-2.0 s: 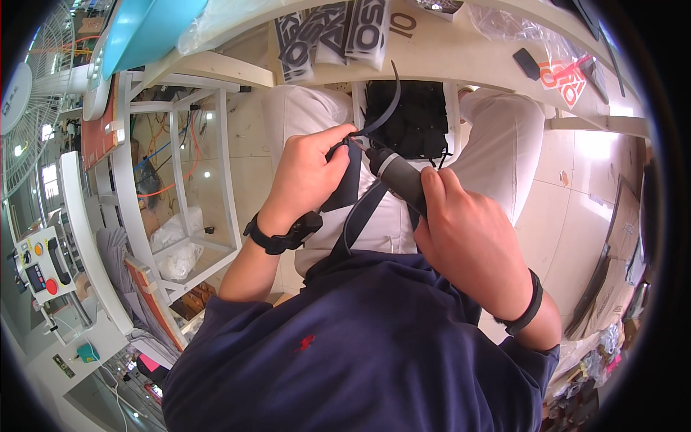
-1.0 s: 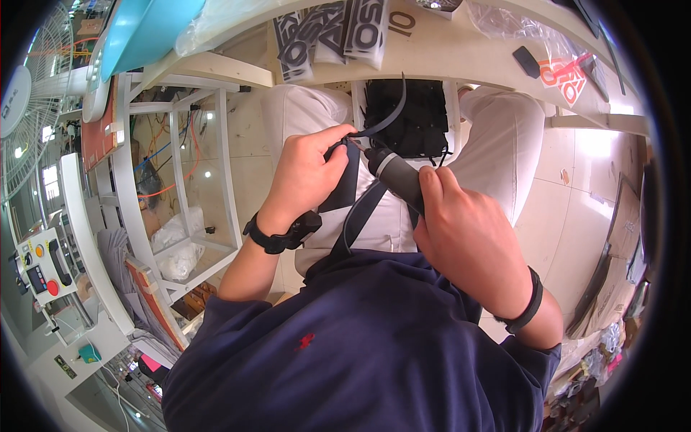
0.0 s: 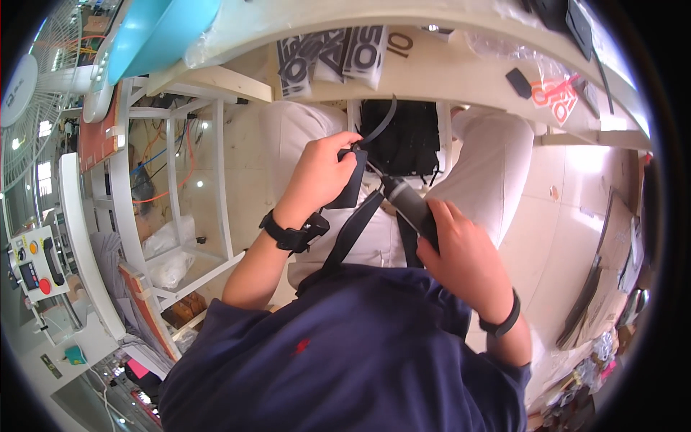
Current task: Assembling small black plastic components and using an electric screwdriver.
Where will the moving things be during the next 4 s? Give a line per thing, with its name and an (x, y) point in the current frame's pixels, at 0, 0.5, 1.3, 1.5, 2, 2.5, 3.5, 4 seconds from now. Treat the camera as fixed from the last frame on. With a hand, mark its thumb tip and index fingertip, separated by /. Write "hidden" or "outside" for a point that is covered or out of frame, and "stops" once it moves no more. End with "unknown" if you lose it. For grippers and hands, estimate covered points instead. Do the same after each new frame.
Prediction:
black electric screwdriver: (416, 214) (495, 155) outside stops
thin black strap: hidden hidden hidden hidden hidden hidden outside (493, 58)
black rectangular tag: hidden (585, 26) (585, 26) (585, 26) (585, 26) (585, 26) (585, 26) (562, 34)
left hand: (351, 155)/(357, 138) (362, 86)/(374, 72) outside outside (535, 16)/outside (526, 7)/outside (476, 38)/(506, 41) (475, 81)/(495, 96)
right hand: (428, 238)/(436, 215) (497, 208)/(510, 155) outside outside unknown

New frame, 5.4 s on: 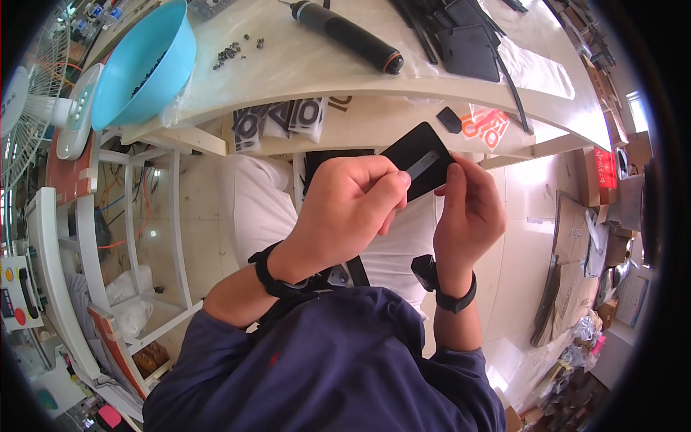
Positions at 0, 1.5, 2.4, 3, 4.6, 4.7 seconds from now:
thin black strap: (419, 167) (384, 178) (337, 194) hidden (333, 232) (349, 246)
black rectangular tag: (419, 158) (353, 182) (331, 171) (227, 218) (351, 289) (378, 308)
small black screw post: hidden hidden hidden (247, 48) (334, 225) (348, 238)
left hand: (402, 177)/(395, 211) (356, 197)/(371, 203) (342, 196)/(350, 196) (240, 208)/(243, 193) (313, 235)/(324, 234) (324, 234)/(341, 236)
right hand: (450, 167)/(453, 159) (380, 196)/(393, 185) (374, 196)/(378, 166) (259, 53)/(258, 51) (351, 226)/(350, 219) (364, 235)/(363, 232)

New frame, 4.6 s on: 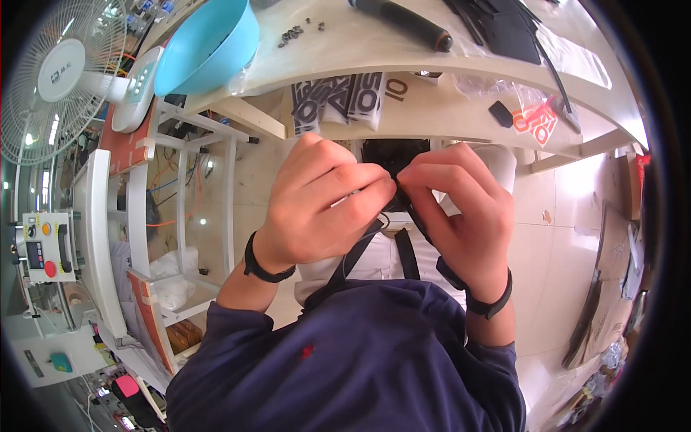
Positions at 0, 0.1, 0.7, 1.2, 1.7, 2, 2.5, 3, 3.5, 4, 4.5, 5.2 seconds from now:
thin black strap: (395, 186) (409, 200) (436, 206) (404, 192) (396, 187) (387, 250) (433, 277) (466, 274) (477, 276) (393, 245) (324, 213) (279, 158)
black rectangular tag: (416, 219) (431, 242) (454, 230) (452, 226) (439, 227) (441, 239) (470, 257) (492, 255) (497, 260) (436, 202) (338, 162) (298, 138)
small black screw post: (396, 178) (409, 190) (440, 200) hidden hidden hidden hidden hidden hidden hidden hidden hidden
small black screw: hidden hidden hidden hidden hidden hidden hidden hidden hidden hidden (326, 26) (306, 131)
left hand: (374, 192)/(387, 183) (385, 192)/(404, 186) (417, 203)/(425, 205) (410, 206)/(417, 188) (406, 205)/(414, 186) (418, 197)/(425, 183) (466, 202)/(472, 191) (493, 217)/(496, 199) (503, 220)/(503, 205) (398, 187)/(404, 171) (304, 160)/(312, 166) (285, 149)/(294, 155)
right hand: (412, 183)/(412, 170) (424, 193)/(425, 181) (439, 227)/(454, 207) (440, 216)/(455, 194) (432, 209)/(448, 192) (444, 214)/(460, 200) (486, 240)/(502, 225) (513, 245)/(523, 232) (518, 253)/(528, 243) (426, 195)/(449, 179) (340, 23)/(339, 20) (312, 137)/(304, 125)

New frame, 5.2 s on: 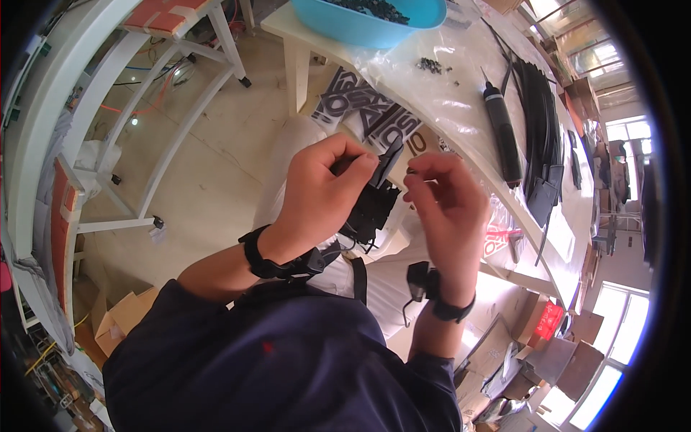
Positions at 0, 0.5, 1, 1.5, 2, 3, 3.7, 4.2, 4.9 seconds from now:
black electric screwdriver: (502, 135) (502, 135) (502, 135) (502, 135) (502, 135) (502, 135) (508, 171) (428, 284) (418, 291)
thin black strap: (351, 162) (380, 198) (402, 218) (393, 214) (374, 188) (371, 184) (376, 199) (342, 257) (331, 261)
black rectangular tag: (387, 162) (420, 180) (419, 170) (405, 176) (403, 173) (401, 176) (419, 208) (394, 252) (365, 277)
small black screw: (410, 171) (412, 194) (412, 192) (405, 188) (397, 184) hidden hidden hidden hidden
left hand: (367, 161)/(368, 171) (401, 190)/(399, 192) (397, 193)/(404, 186) (393, 187)/(393, 185) (388, 182)/(387, 179) (388, 191)/(395, 173) (386, 204)/(400, 188) (368, 224)/(391, 214) (361, 251)/(370, 234)
right hand: (412, 180)/(414, 166) (414, 202)/(419, 190) (415, 197)/(424, 193) (411, 200)/(414, 191) (403, 197)/(407, 185) (427, 179)/(429, 176) (519, 182)/(503, 167) (437, 315)/(436, 277) (429, 320)/(432, 280)

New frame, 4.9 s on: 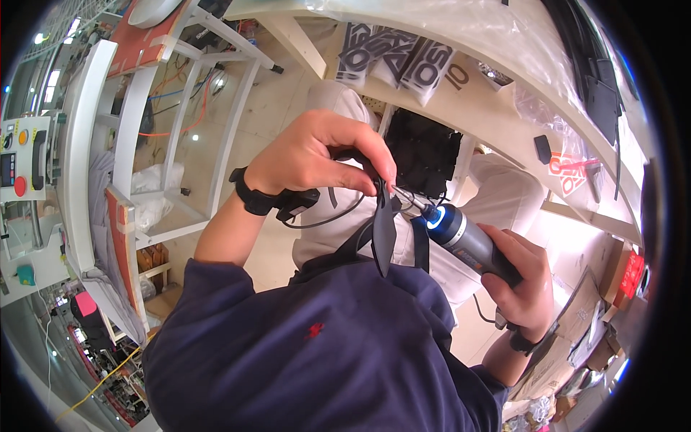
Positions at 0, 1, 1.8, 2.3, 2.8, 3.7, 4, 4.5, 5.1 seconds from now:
black electric screwdriver: (472, 244) (467, 261) (469, 264) (468, 263) (472, 254) (460, 249) (458, 247) (465, 249) (495, 234)
thin black strap: (337, 216) (366, 198) (373, 208) (371, 208) (361, 230) (428, 214) (436, 223) (490, 177) hidden
black rectangular tag: (383, 230) (376, 276) (377, 286) (378, 288) (399, 154) (399, 229) (393, 224) (422, 220) (437, 168)
left hand: (372, 199)/(380, 177) (368, 235)/(375, 217) (373, 241)/(384, 227) (371, 240)/(384, 228) (378, 215)/(386, 210) (393, 196)/(389, 208) (394, 194)/(387, 206) (396, 187)/(387, 204) (436, 151)/(429, 149)
right hand: (486, 281)/(485, 227) (490, 293)/(483, 243) (493, 295)/(484, 247) (492, 294)/(481, 246) (494, 285)/(483, 236) (478, 279)/(474, 236) (477, 277)/(472, 236) (471, 272)/(467, 231) (494, 263)/(505, 231)

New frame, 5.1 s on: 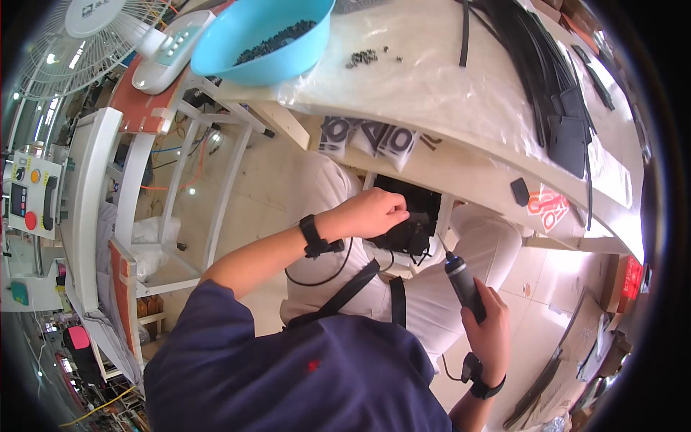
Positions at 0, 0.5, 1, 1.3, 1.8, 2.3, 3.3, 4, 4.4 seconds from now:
black electric screwdriver: (464, 286) (496, 102) (441, 58) (463, 69) stops
black rectangular tag: (569, 146) (569, 146) (569, 146) (569, 146) (565, 158) (489, 171) (527, 205) (511, 242) (442, 269)
thin black strap: hidden hidden hidden hidden (576, 133) (576, 133) (576, 133) (574, 199) (529, 271)
thin black strap: hidden hidden hidden hidden hidden hidden hidden (558, 199) (598, 200)
left hand: (405, 216)/(400, 213) (366, 62)/(366, 62) (375, 59)/(375, 60) (379, 51)/(378, 53) (461, 101)/(460, 89) (474, 175)/(479, 166) (519, 200)/(535, 197) (501, 238)/(513, 238) (434, 262)/(436, 269)
right hand: (466, 312)/(476, 281) (504, 135)/(513, 96) (455, 79)/(460, 61) (522, 103)/(519, 77) (568, 153)/(573, 134) (511, 166)/(509, 163) (520, 245)/(524, 248) (468, 274)/(463, 271) (567, 255)/(560, 249)

